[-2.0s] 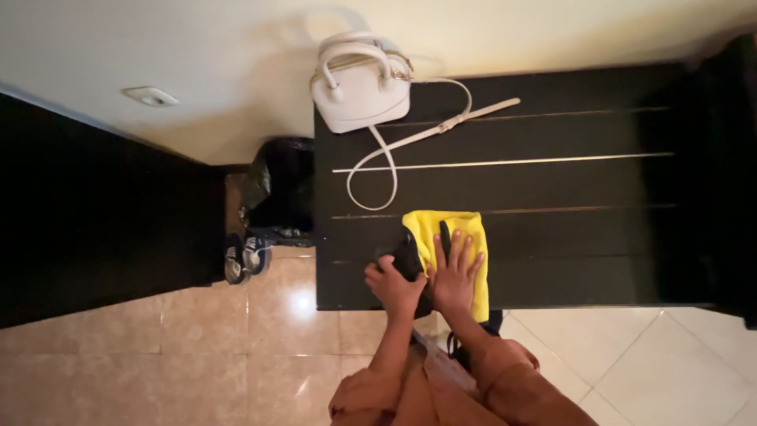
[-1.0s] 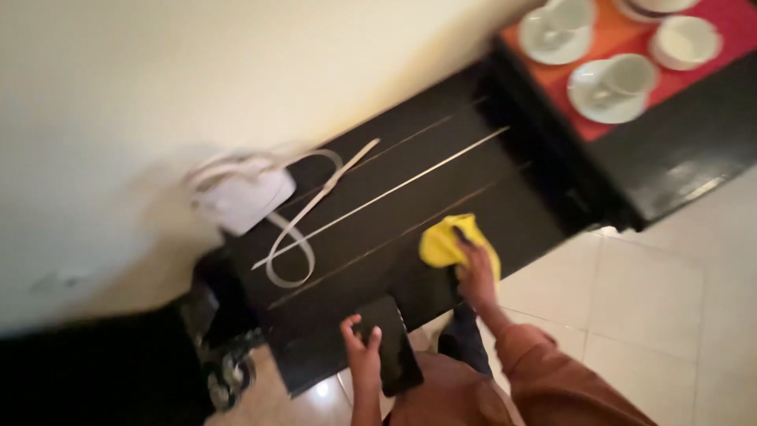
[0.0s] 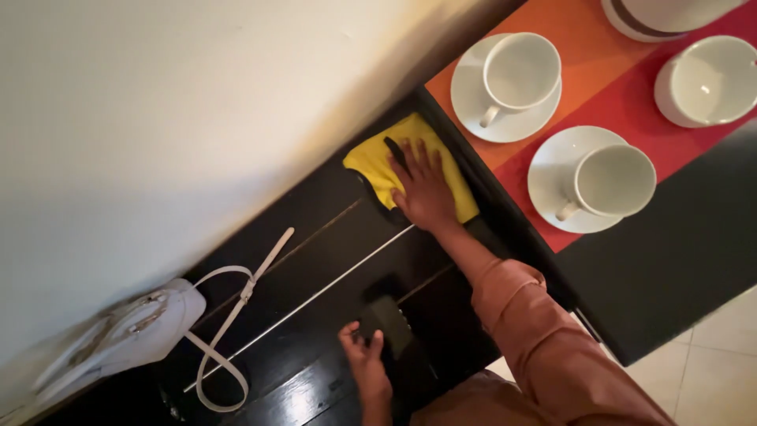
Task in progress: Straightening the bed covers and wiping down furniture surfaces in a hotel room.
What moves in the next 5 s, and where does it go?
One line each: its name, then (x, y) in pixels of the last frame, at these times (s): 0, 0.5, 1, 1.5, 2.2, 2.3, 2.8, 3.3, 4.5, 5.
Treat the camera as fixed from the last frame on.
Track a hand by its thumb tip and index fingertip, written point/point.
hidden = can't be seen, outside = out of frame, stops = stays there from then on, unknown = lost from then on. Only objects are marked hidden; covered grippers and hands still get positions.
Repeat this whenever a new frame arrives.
yellow cleaning cloth: (408, 169) (343, 327) (467, 252) (446, 288) (443, 301) (445, 300) (444, 316) (484, 255) (436, 230) (397, 223)
black smartphone: (396, 341) (382, 332) (427, 343) (606, 339) (625, 298) (637, 296) (652, 329) (652, 329) hidden hidden
white handbag: (132, 335) (132, 335) (132, 335) (132, 335) (132, 335) (132, 335) (132, 335) (132, 335) (153, 329) (236, 278)
left hand: (379, 333)/(357, 322) (361, 321)/(336, 316) (393, 329)/(369, 318) (545, 322)/(534, 298) (562, 300)/(543, 274) (570, 300)/(550, 272) (649, 345)/(611, 294) (430, 336)/(401, 314) (190, 305)/(128, 334) (240, 271)/(259, 267)
right hand: (390, 192)/(388, 155) (358, 302)/(341, 276) (450, 272)/(449, 238) (434, 314)/(437, 282) (430, 325)/(428, 291) (429, 325)/(426, 291) (432, 340)/(423, 307) (453, 261)/(464, 227) (401, 240)/(413, 207) (370, 245)/(368, 213)

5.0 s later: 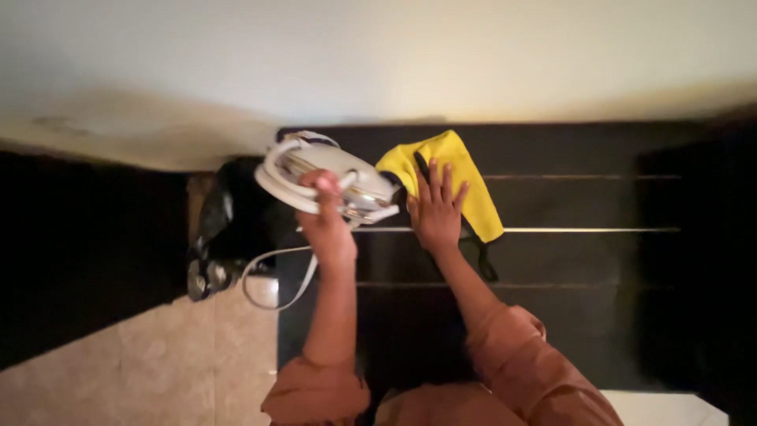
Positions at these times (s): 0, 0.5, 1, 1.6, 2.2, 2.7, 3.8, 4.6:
yellow cleaning cloth: (444, 183) (388, 225) (428, 159) (454, 278) (601, 274) (454, 300) (374, 317) (449, 319)
white handbag: (331, 181) (335, 297) (294, 302) (315, 227) (415, 176) (343, 128) stops
left hand: (324, 179)/(334, 183) (352, 292)/(360, 296) (296, 322)/(308, 321) (337, 215)/(345, 216) (469, 155)/(462, 142) (411, 361)/(407, 344) (446, 420)/(444, 410) (495, 417)/(501, 395)
right hand: (411, 199)/(419, 168) (405, 227)/(400, 208) (401, 184)/(399, 152) (426, 295)/(427, 273) (583, 273)/(602, 252) (433, 313)/(439, 276) (363, 342)/(349, 312) (433, 336)/(440, 306)

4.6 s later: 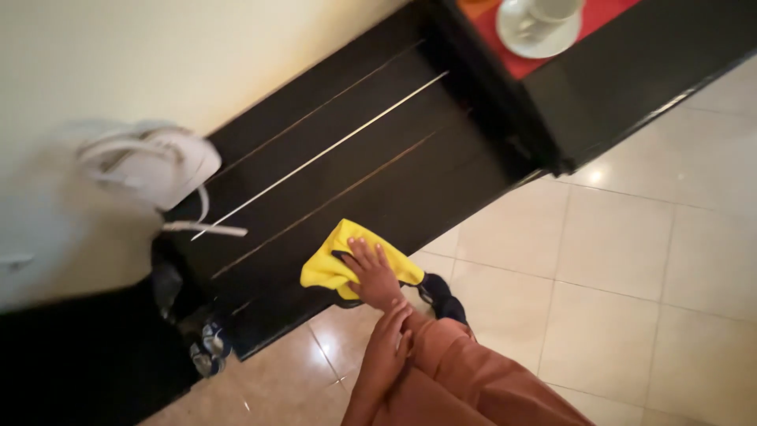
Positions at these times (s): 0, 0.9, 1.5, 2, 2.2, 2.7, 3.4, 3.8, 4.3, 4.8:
yellow cleaning cloth: (357, 263) (462, 201) (411, 225) (364, 373) (339, 371) (306, 391) (341, 413) (367, 368) (384, 381) (368, 365)
left hand: (408, 329)/(408, 307) (492, 299)/(500, 280) (475, 328)/(476, 298) (345, 373)/(324, 359) (322, 389)/(289, 375) (217, 410)/(234, 378) (325, 405)/(334, 368) (353, 370)/(356, 348) (331, 408)/(276, 350) (304, 401)/(256, 374)
right hand: (348, 284)/(342, 253) (452, 210)/(465, 183) (411, 248)/(406, 216) (379, 365)/(372, 353) (343, 407)/(315, 383) (357, 367)/(345, 331) (384, 393)/(368, 374) (430, 383)/(413, 369) (408, 368)/(398, 334) (437, 379)/(418, 359)

